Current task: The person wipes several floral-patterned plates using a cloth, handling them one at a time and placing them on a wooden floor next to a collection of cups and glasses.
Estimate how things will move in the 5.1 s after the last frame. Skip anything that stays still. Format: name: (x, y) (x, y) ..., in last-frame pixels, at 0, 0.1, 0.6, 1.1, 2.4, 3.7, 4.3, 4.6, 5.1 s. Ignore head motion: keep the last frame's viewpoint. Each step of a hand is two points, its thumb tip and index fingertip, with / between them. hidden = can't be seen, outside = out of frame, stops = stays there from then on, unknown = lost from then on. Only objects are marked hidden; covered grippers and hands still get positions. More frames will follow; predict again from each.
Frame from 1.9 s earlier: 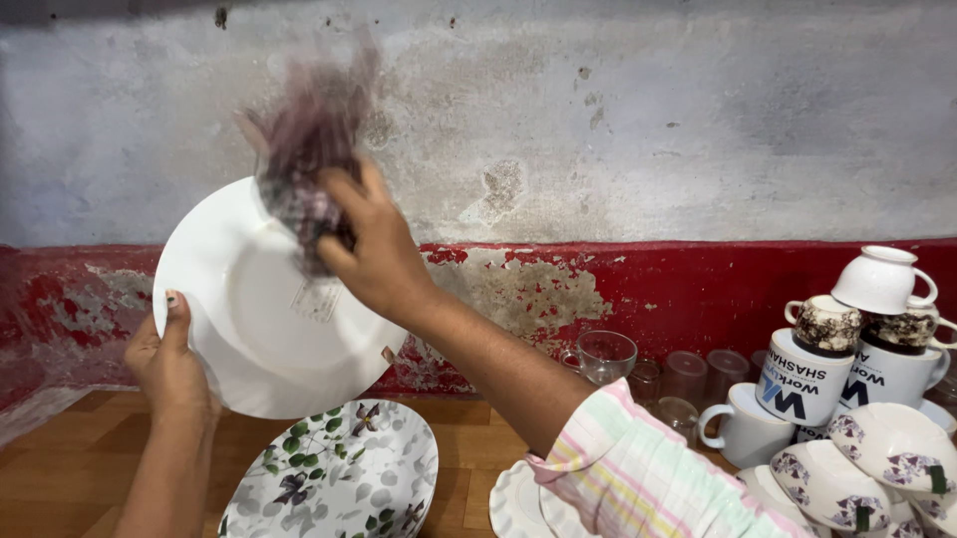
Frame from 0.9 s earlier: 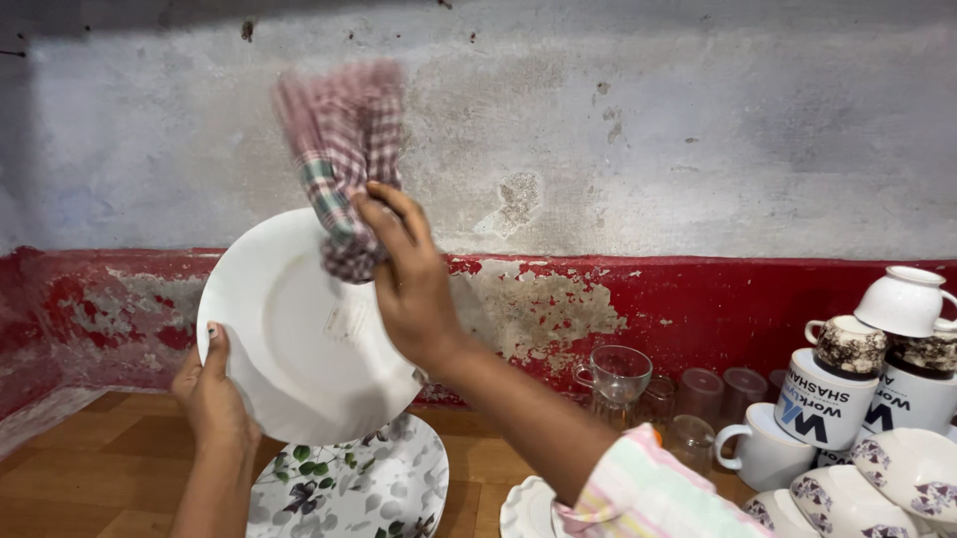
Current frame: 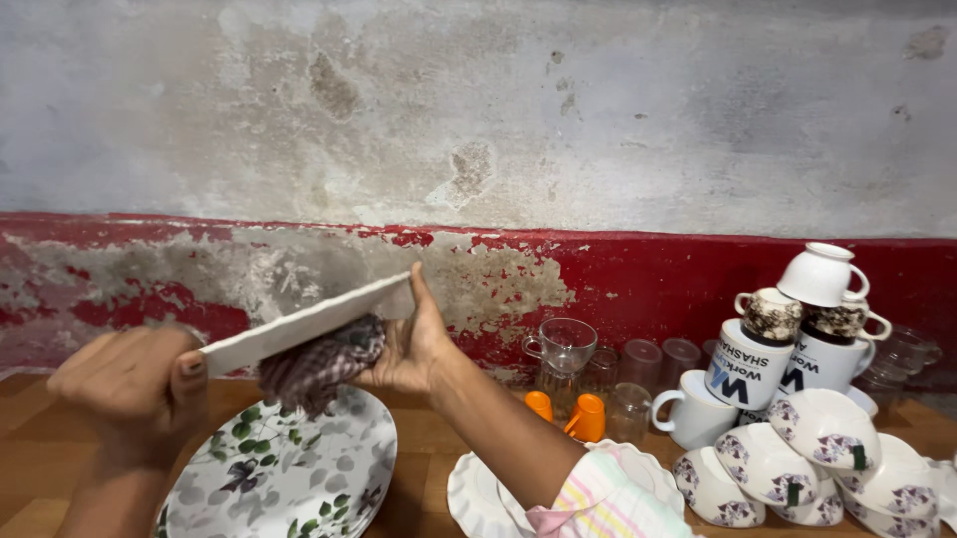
white floral-patterned plate: (304, 323) (302, 339) (240, 318) (251, 321) (311, 437) (442, 459) (403, 347) (417, 339) (437, 338)
checkered cloth: (320, 363) (325, 374) (382, 365) (292, 368) (512, 378) outside (448, 431) (435, 419) (445, 409)
left hand: (187, 347)/(171, 377) (187, 361)/(172, 386) (152, 375)/(184, 370) (166, 366)/(190, 352) (253, 470)/(261, 459) (357, 463)/(349, 455) (335, 366)/(332, 360) (359, 337)/(357, 333) (388, 331)/(388, 329)
right hand: (414, 267)/(331, 315) (421, 271)/(348, 326) (367, 319)/(373, 328) (337, 382)/(332, 382) (569, 452)/(547, 394) (557, 512)/(552, 508) (474, 393)/(465, 400) (461, 385)/(450, 390) (473, 385)/(461, 387)

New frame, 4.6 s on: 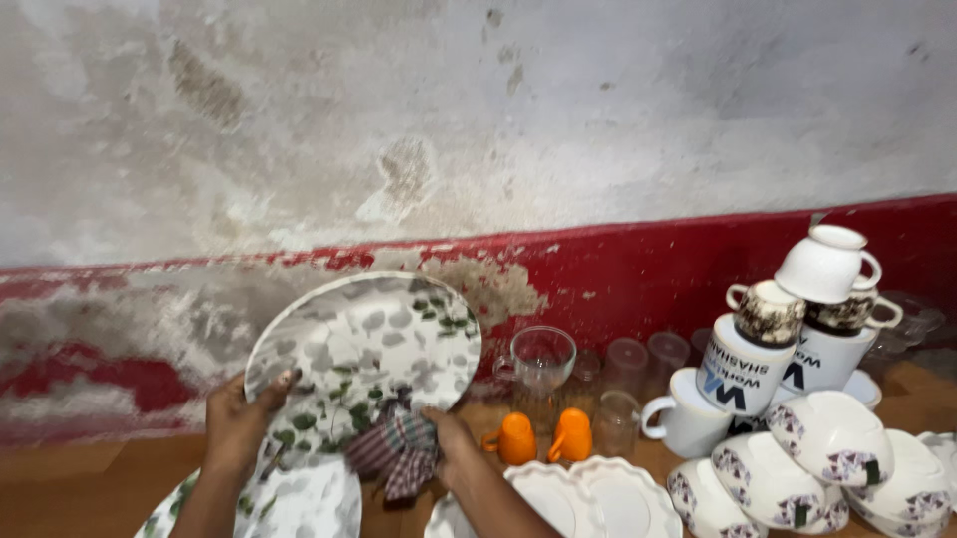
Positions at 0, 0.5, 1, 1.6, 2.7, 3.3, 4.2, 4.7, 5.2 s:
white floral-patterned plate: (363, 363) (395, 354) (402, 349) (409, 345) (409, 346) (408, 342) (409, 342) (408, 346) (418, 348)
checkered cloth: (395, 450) (410, 430) (410, 430) (411, 427) (399, 433) (395, 441) (390, 455) (412, 415) (442, 475)
left hand: (286, 377)/(285, 370) (329, 353)/(331, 349) (342, 343)/(345, 337) (354, 338)/(343, 333) (335, 345)/(315, 337) (352, 393)/(336, 380) (361, 393)/(336, 383) (317, 369)/(319, 361) (357, 483)/(401, 418)
right hand: (423, 406)/(410, 413) (439, 398)/(426, 401) (440, 399)/(432, 399) (441, 404)/(433, 401) (436, 419)/(420, 415) (423, 415)/(415, 416) (413, 433)/(417, 430) (423, 407)/(443, 399) (474, 489)/(462, 441)

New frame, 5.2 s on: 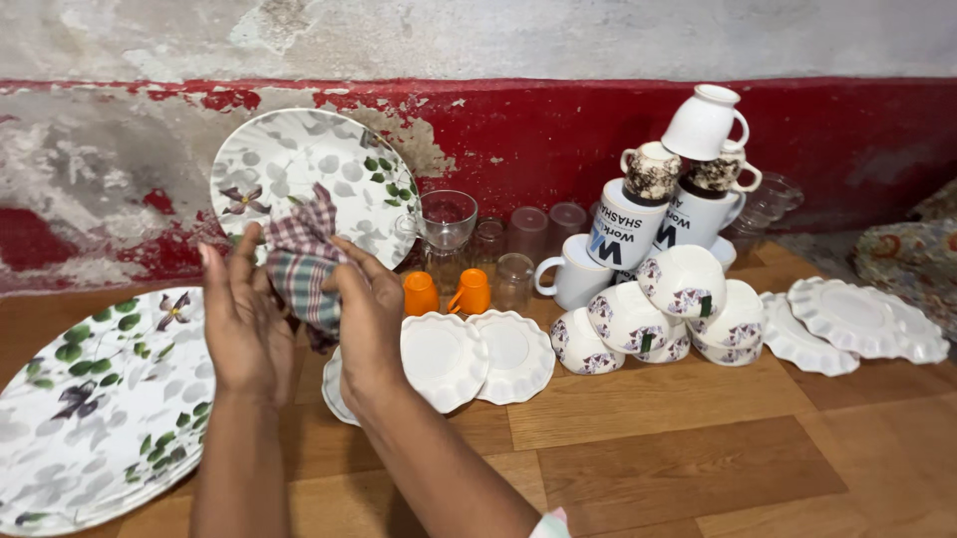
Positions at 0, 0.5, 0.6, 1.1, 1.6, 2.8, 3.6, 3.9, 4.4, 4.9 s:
white floral-patterned plate: (105, 407) (105, 407) (105, 407) (65, 400) (101, 392) outside outside outside outside outside
checkered cloth: (305, 266) (303, 343) (289, 344) (181, 337) (142, 347) (96, 313) outside outside outside outside
left hand: (201, 250)/(263, 218) (172, 343)/(250, 285) (146, 343)/(228, 288) outside (66, 431)/outside outside outside outside outside outside
right hand: (334, 275)/(328, 243) (303, 339)/(335, 303) (292, 340)/(316, 305) (176, 341)/(211, 309) (147, 379)/(181, 323) (91, 344)/(145, 291) (54, 292)/outside outside outside (19, 280)/outside

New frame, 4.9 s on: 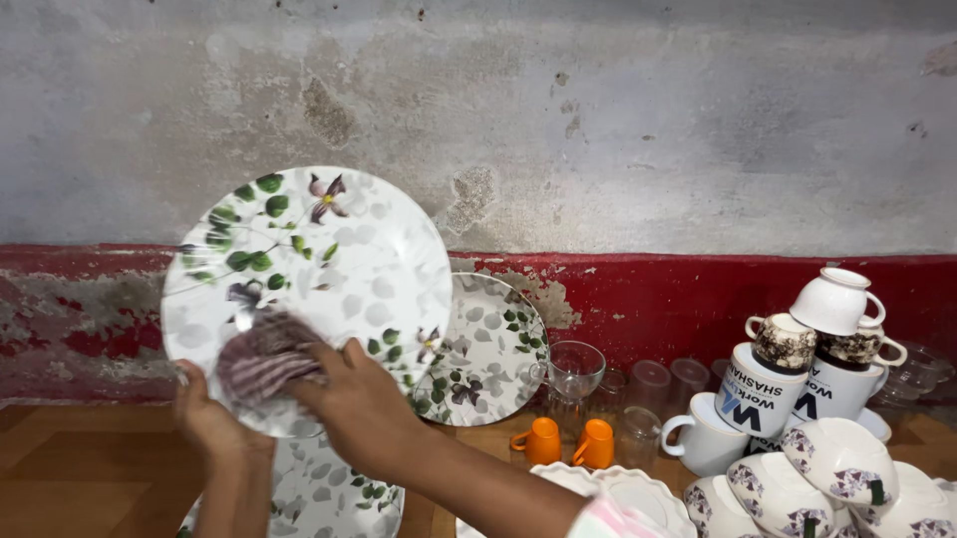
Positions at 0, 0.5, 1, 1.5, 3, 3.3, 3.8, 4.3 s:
white floral-patterned plate: (307, 302) (280, 306) (293, 315) (296, 320) (275, 344) (284, 339) (294, 334) (302, 327)
checkered cloth: (269, 359) (363, 313) (370, 193) (374, 181) (259, 224) (419, 431) (425, 429) (254, 369)
left hand: (184, 365)/(199, 356) (146, 338)/(175, 321) (181, 324)/(210, 322) (194, 325)/(215, 323) (172, 341)/(187, 332) (176, 339)/(194, 330) (182, 334)/(207, 335) (178, 330)/(205, 332)
right hand: (344, 401)/(303, 376) (395, 363)/(381, 344) (374, 275)/(368, 226) (355, 296)/(349, 230) (343, 276)/(304, 239) (406, 410)/(406, 405) (420, 410)/(420, 399) (295, 487)/(268, 386)

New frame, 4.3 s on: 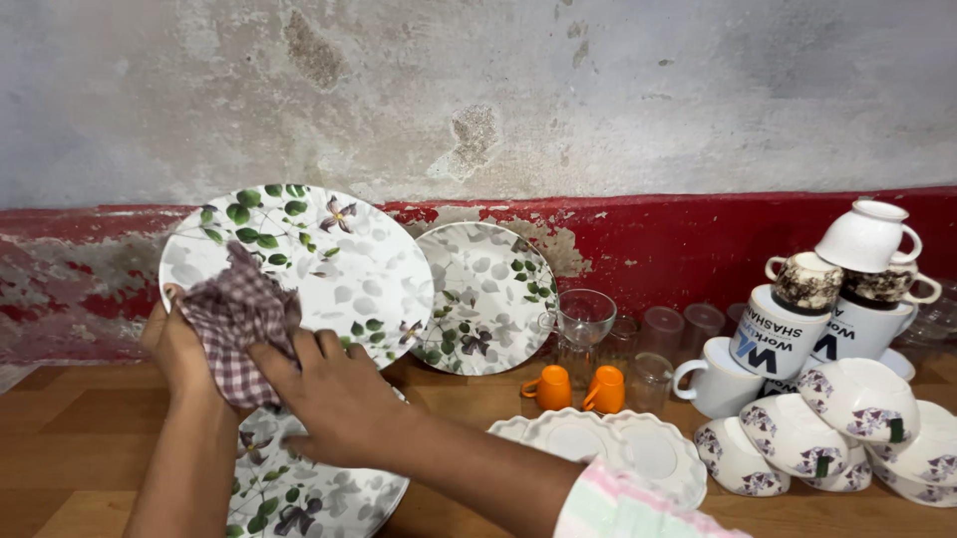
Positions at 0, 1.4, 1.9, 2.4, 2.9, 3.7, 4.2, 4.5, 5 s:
white floral-patterned plate: (296, 284) (278, 280) (247, 297) (244, 303) (251, 303) (239, 281) (278, 318) (296, 286) (281, 318)
checkered cloth: (239, 326) (333, 374) (372, 414) (428, 412) (437, 396) (389, 290) (365, 342) (425, 311) (437, 140)
left hand: (169, 289)/(197, 290) (136, 284)/(182, 290) (113, 292)/(157, 302) (102, 295)/(146, 314) (111, 296)/(150, 324) (97, 315)/(133, 327) (96, 330)/(142, 355) (192, 330)/(217, 321) (177, 341)/(196, 331)
right hand: (290, 439)/(254, 342) (350, 333)/(307, 323) (362, 360)/(337, 355) (401, 360)/(368, 351) (421, 351)/(403, 350) (420, 290)/(407, 274) (419, 273)/(378, 302) (412, 280)/(401, 280) (399, 246)/(409, 190)

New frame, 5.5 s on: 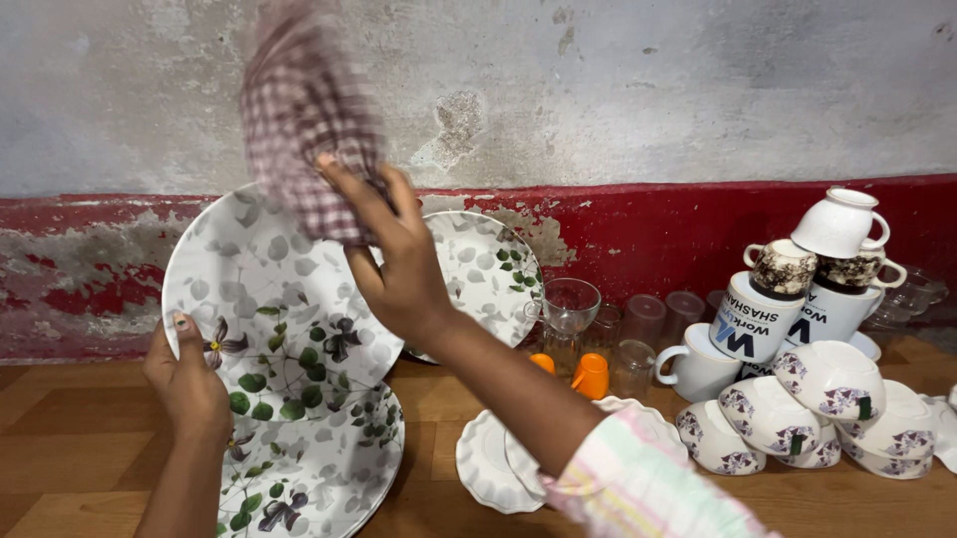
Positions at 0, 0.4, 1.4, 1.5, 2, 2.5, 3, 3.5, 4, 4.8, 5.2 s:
white floral-patterned plate: (281, 302) (272, 290) (347, 285) (365, 285) (408, 302) (426, 301) (425, 301) (437, 302) (436, 301) (444, 289) (442, 287)
checkered cloth: (311, 127) (335, 314) (390, 415) (398, 406) (403, 412) (394, 402) (387, 400) (393, 396) (404, 389) (429, 382) (428, 376)
left hand: (181, 317)/(202, 311) (161, 310)/(182, 307) (249, 298)/(268, 296) (269, 298)/(289, 295) (330, 302)/(338, 307) (362, 291)/(371, 299) (365, 298)/(371, 298) (375, 288)/(372, 286) (380, 285)/(367, 276) (420, 296)/(359, 271) (376, 284)/(329, 283)
right hand: (355, 260)/(326, 205) (368, 308)/(344, 290) (407, 371)/(393, 384) (418, 370)/(404, 380) (439, 387)/(429, 387) (437, 388)/(421, 388) (429, 384)/(417, 387) (433, 379)/(419, 380) (442, 370)/(432, 371) (445, 366)/(448, 359) (457, 366)/(456, 355)

